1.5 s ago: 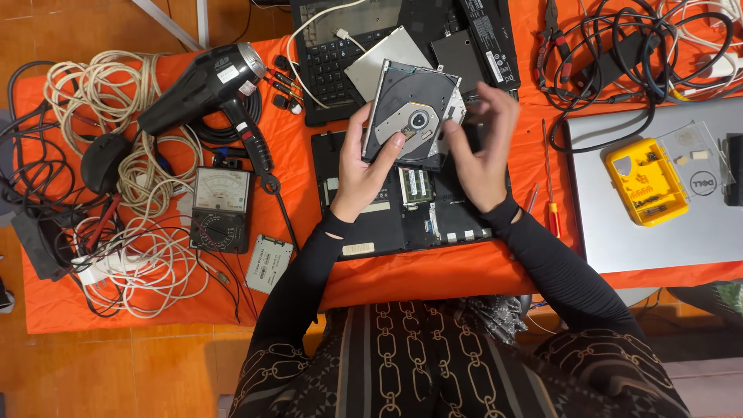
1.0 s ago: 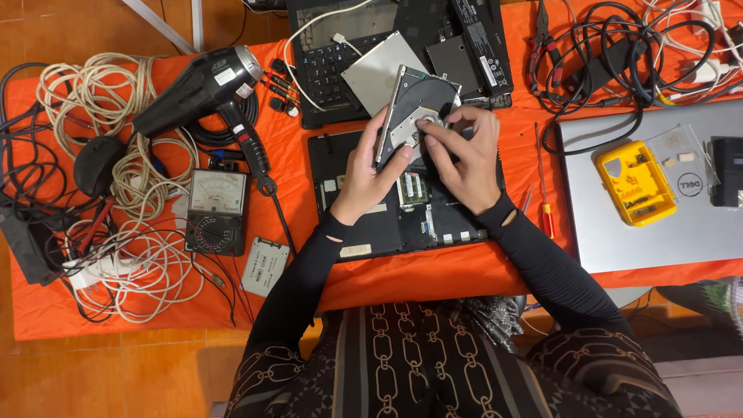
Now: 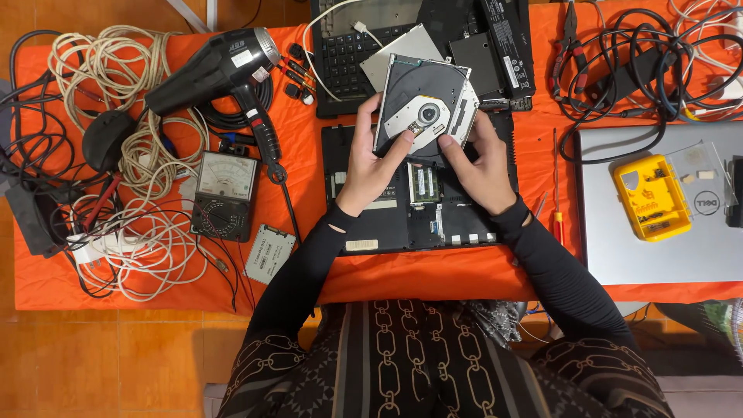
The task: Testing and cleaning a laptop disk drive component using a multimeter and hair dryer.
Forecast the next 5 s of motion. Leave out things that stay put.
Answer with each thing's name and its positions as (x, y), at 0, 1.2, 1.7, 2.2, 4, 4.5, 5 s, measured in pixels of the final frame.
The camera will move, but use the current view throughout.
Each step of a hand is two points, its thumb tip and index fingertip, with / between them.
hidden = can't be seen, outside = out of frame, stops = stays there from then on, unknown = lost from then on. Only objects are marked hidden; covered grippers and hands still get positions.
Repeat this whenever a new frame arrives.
open laptop optical disc drive: (425, 108) (421, 102) (416, 109) (414, 109) (388, 167) stops
left hand: (409, 134)/(391, 95) (400, 138)/(384, 91) (407, 133)/(386, 99) (384, 126)/(381, 101) (135, 195)/(135, 173) unknown
right hand: (443, 139)/(454, 110) (445, 142)/(455, 107) (439, 146)/(450, 112) (439, 145)/(446, 110) (461, 120)/(451, 111) (478, 121)/(467, 111) (377, 154)/(374, 117)

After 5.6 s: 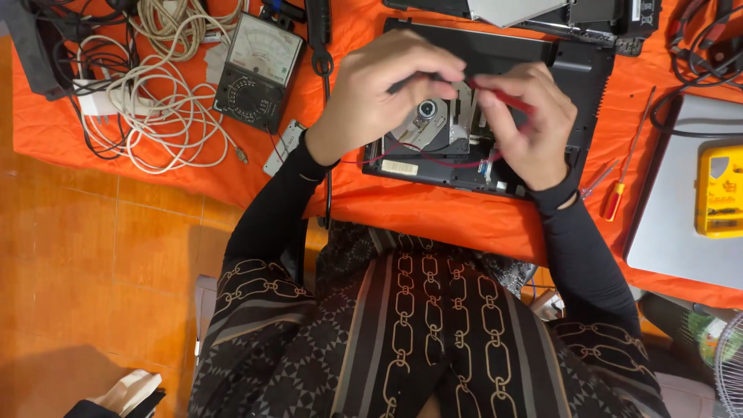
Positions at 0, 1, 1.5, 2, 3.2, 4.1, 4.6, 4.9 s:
red multimeter probe: (502, 96) (465, 113) (458, 113) (458, 114) (446, 119) (456, 120) (450, 126) (449, 126)
black multimeter probe: (447, 79) (406, 79) (407, 81) (408, 81) (402, 101) (394, 92) stops
left hand: (453, 86)/(455, 69) (408, 84)/(416, 78) (408, 87)/(411, 87) (405, 84)/(412, 84) (407, 108)/(415, 101) (401, 100)/(401, 96) stops
right hand: (481, 92)/(487, 85) (445, 109)/(439, 113) (440, 110)/(435, 113) (439, 111)/(433, 113) (430, 122)/(426, 124) (434, 116)/(428, 122) (427, 122)/(423, 125) (426, 123)/(421, 124)

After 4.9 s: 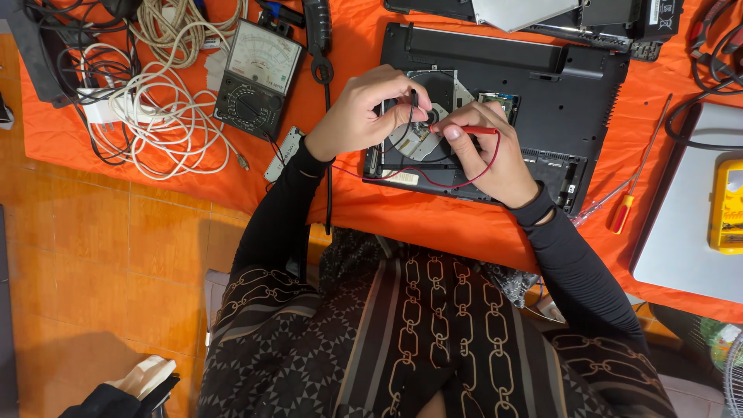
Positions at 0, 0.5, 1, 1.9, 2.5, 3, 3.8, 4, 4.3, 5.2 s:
black multimeter probe: (414, 102) (414, 101) (421, 98) (418, 92) (413, 87) stops
left hand: (422, 112)/(425, 105) (421, 109)/(425, 105) (428, 110)/(431, 103) (425, 106)/(432, 100) (423, 102)/(427, 96) (424, 100)/(427, 95) (427, 98)/(427, 91) (425, 96)/(426, 90) (423, 93)/(427, 88) (420, 98)/(421, 93)

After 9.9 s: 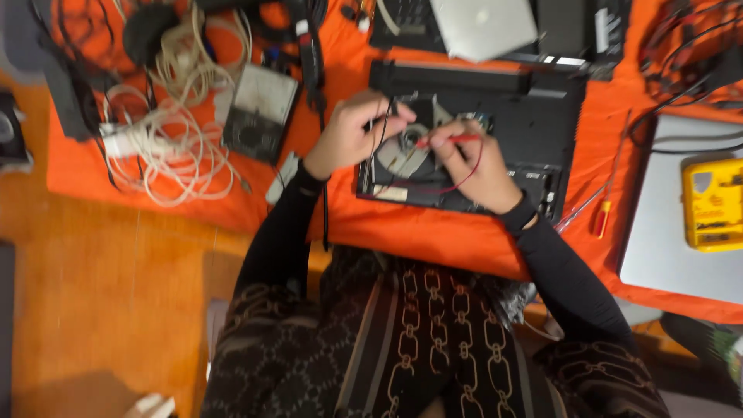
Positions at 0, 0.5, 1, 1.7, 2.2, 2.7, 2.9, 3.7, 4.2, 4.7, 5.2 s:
black multimeter probe: (394, 110) (396, 116) (398, 123) (397, 124) (395, 129) (398, 131) (397, 130) stops
left hand: (404, 123)/(407, 115) (402, 126)/(402, 123) (406, 135)/(387, 135) (405, 138)/(403, 133) (405, 142)/(408, 133) (408, 144)/(411, 135) (407, 143)/(411, 134) (403, 141)/(408, 133) stops

